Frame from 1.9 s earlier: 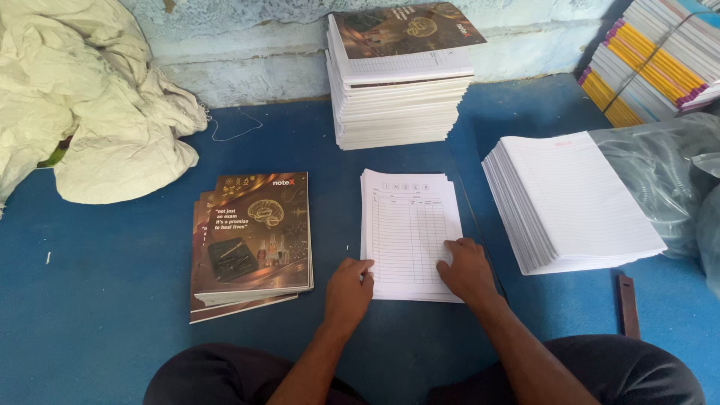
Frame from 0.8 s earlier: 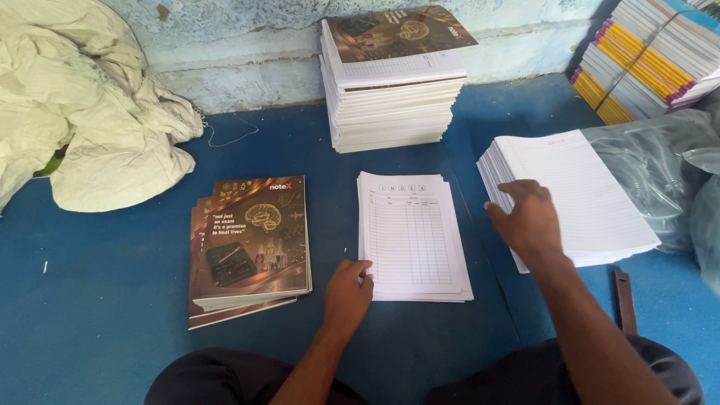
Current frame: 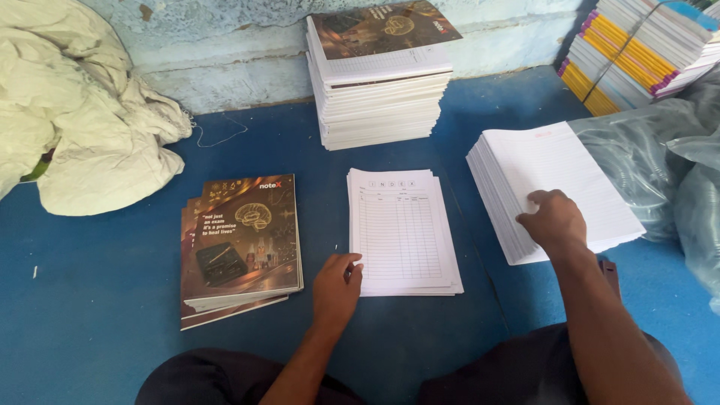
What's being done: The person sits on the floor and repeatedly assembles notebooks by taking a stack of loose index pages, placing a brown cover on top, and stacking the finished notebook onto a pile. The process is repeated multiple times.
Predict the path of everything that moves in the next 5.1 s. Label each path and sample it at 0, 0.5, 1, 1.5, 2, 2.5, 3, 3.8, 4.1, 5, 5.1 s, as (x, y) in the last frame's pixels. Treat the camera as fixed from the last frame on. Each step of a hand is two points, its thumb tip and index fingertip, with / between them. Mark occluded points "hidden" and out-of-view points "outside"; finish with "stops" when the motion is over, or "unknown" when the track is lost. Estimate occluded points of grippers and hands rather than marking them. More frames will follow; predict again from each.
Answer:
bundle of ruled pages: (560, 180) (559, 179) (553, 182) (518, 186) (494, 188) (474, 175) (458, 175) (468, 172) (471, 170) (478, 168) (478, 169)
left hand: (361, 266)/(359, 256) (355, 261)/(360, 251) (428, 254)/(431, 245) (463, 187)/(494, 201) (477, 227)/(467, 196) (439, 215)/(431, 188) (412, 214)/(412, 188) (418, 293)/(413, 269) (415, 290)/(414, 277) (402, 251)/(383, 269) (397, 247)/(381, 265)
right hand: (519, 218)/(533, 198) (523, 203)/(531, 194) (504, 205)/(510, 196) (480, 209)/(488, 202) (505, 195)/(498, 201) (502, 196)/(528, 194) (489, 194)/(484, 181) (495, 192)/(497, 182) (496, 192)/(500, 183) (502, 189)/(503, 177) (502, 190)/(505, 178)

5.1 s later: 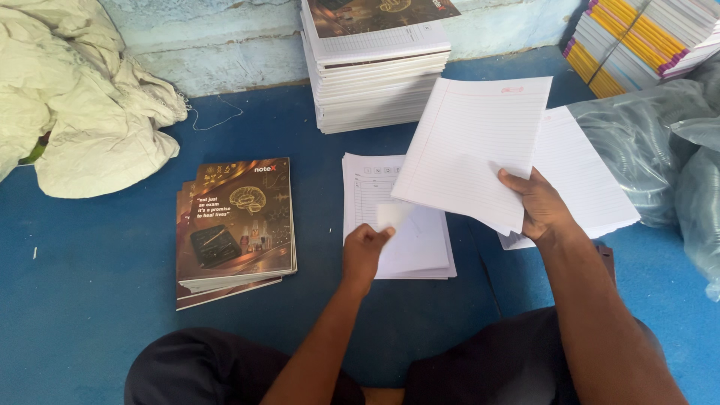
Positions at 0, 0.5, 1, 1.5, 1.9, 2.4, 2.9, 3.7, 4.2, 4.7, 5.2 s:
bundle of ruled pages: (476, 153) (466, 161) (445, 188) (451, 145) (426, 128) (411, 108) hidden hidden hidden hidden hidden
folded index sheet: (382, 208) (349, 197) (382, 186) (403, 206) (403, 216) (394, 196) (389, 188) (387, 188) (383, 184) (380, 186) (407, 184)
left hand: (393, 231)/(377, 250) (325, 218)/(336, 214) (372, 206)/(382, 202) (346, 208)/(339, 204) (350, 204)/(362, 205) (346, 189)/(358, 190) (343, 180)/(355, 180) (342, 176)/(357, 178) (352, 173)/(358, 176) (367, 182)/(367, 176) (382, 177)/(387, 166)
right hand: (499, 174)/(504, 163) (486, 181)/(492, 169) (455, 199)/(461, 189) (449, 196)/(451, 185) (441, 203)/(442, 188) (440, 205)/(439, 190) (437, 207)/(436, 188) (437, 208)/(434, 189) (434, 205)/(430, 189) (430, 197)/(420, 187) (466, 166)/(446, 166)

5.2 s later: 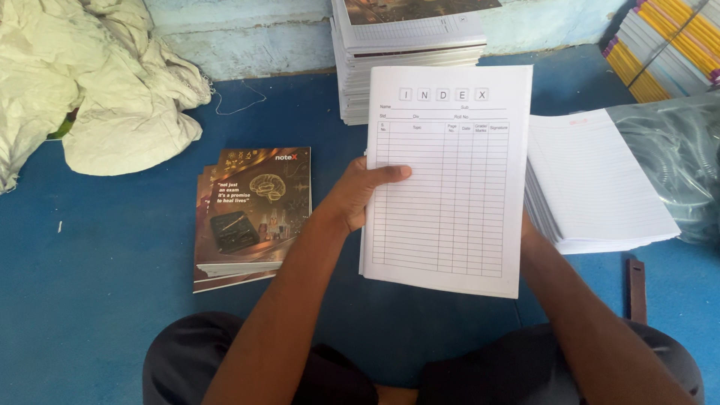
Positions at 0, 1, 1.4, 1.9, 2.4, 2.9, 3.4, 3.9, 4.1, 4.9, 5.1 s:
folded index sheet: (447, 182) (434, 190) (431, 192) (437, 192) (437, 193) (439, 194) (430, 169) (433, 179) (432, 181) (398, 200) (396, 199)
brown notebook cover: (259, 205) (259, 205) (261, 201) (266, 207) (278, 200) (276, 188) (282, 187) (284, 188) (285, 190) (289, 197) (291, 196)
left hand: (406, 173)/(411, 161) (340, 172)/(355, 184) (311, 243)/(290, 206) (296, 271)/(296, 233) (310, 246)/(310, 233) (304, 214)/(303, 219) (320, 221)/(317, 219) (324, 223)/(319, 220) (324, 223)/(321, 221) (306, 217)/(305, 215) (279, 216)/(233, 218)
right hand: (495, 166)/(471, 165) (465, 203)/(457, 188) (462, 204)/(457, 191) (466, 204)/(460, 190) (467, 206)/(462, 192) (466, 206)/(462, 191) (441, 185)/(446, 168) (442, 196)/(451, 180) (443, 197)/(452, 181) (411, 213)/(415, 199) (408, 212)/(411, 198)

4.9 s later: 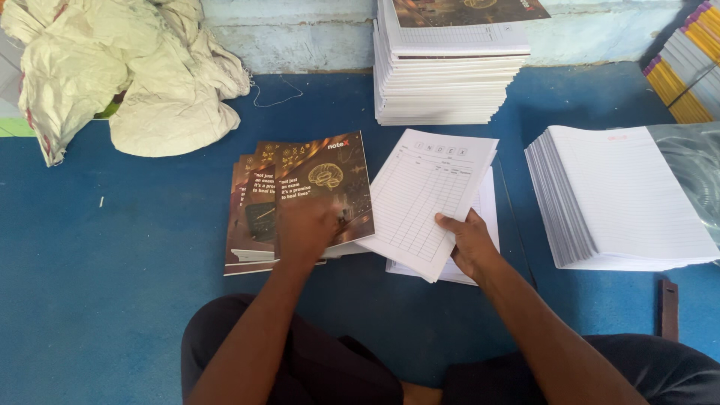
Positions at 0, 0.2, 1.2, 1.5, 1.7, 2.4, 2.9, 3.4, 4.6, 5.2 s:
folded index sheet: (425, 202) (423, 201) (429, 194) (440, 192) (445, 193) (452, 170) hidden hidden hidden hidden
brown notebook cover: (323, 190) (321, 190) (345, 172) (361, 179) (370, 188) (382, 202) (387, 208) (392, 208) (390, 205) (408, 177)
left hand: (334, 212)/(332, 210) (306, 210)/(261, 208) (296, 196)/(299, 191) (306, 210)/(307, 181) (313, 214)/(314, 184) (321, 189)/(337, 186) (327, 190)/(346, 193) (334, 192)/(351, 194) (346, 193)/(352, 198) (313, 175)/(343, 188)
right hand: (438, 217)/(442, 203) (435, 215)/(437, 202) (429, 214)/(429, 197) (429, 215)/(429, 198) (429, 220)/(427, 200) (426, 228)/(422, 208) (425, 228)/(421, 213) (427, 229)/(423, 219) (435, 208)/(429, 208) (454, 198)/(446, 181)

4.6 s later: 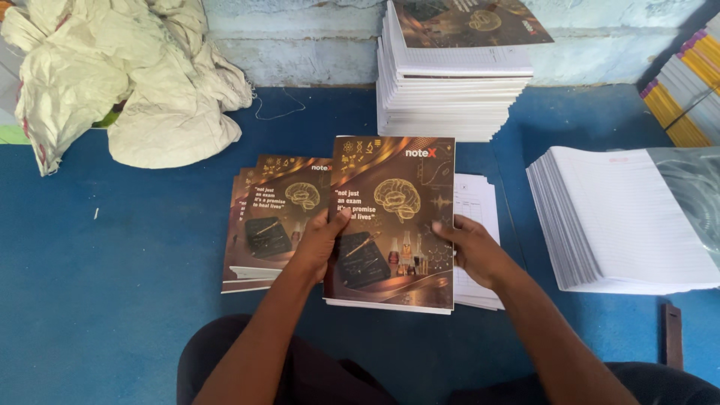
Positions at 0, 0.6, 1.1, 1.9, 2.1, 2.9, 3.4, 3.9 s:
brown notebook cover: (393, 222) (412, 195) (452, 58) (489, 5) (479, 26) (468, 36) (464, 27) (464, 24)
left hand: (348, 209)/(353, 213) (315, 190)/(344, 203) (346, 214)/(356, 221) (348, 222)/(359, 230) (350, 224)/(361, 233) (356, 228)/(365, 238) (355, 223)/(355, 241) (362, 221)/(372, 232)
right hand: (437, 226)/(430, 224) (457, 217)/(449, 198) (490, 95)/(485, 85) (480, 36)/(483, 26) (468, 54)/(479, 44) (453, 70)/(464, 89) (463, 51)/(465, 103) (454, 157)/(464, 191)

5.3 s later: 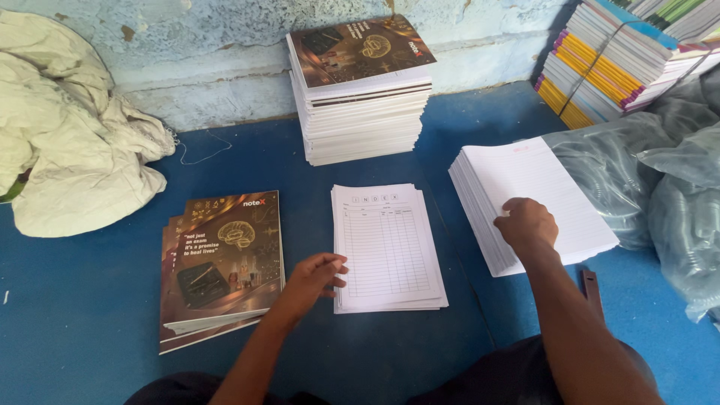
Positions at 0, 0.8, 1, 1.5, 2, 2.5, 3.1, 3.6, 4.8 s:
bundle of ruled pages: (538, 194) (494, 200) (486, 204) (467, 204) (442, 195) (433, 198) (445, 189) (446, 188) (452, 187)
folded index sheet: (387, 246) (387, 246) (387, 246) (387, 246) (387, 246) (387, 246) (387, 246) (385, 253) (349, 232)
left hand: (338, 263)/(346, 262) (426, 222)/(433, 233) (431, 212)/(455, 226) (454, 246)/(445, 224) (411, 240)/(405, 214) (391, 239)/(392, 226) (399, 316)/(396, 283) (390, 306)/(393, 294) (334, 256)/(344, 257)
right hand: (497, 223)/(507, 210) (451, 225)/(463, 216) (443, 227)/(456, 225) (473, 211)/(470, 210) (476, 207)/(485, 208) (465, 217)/(462, 206) (474, 208)/(478, 201) stops

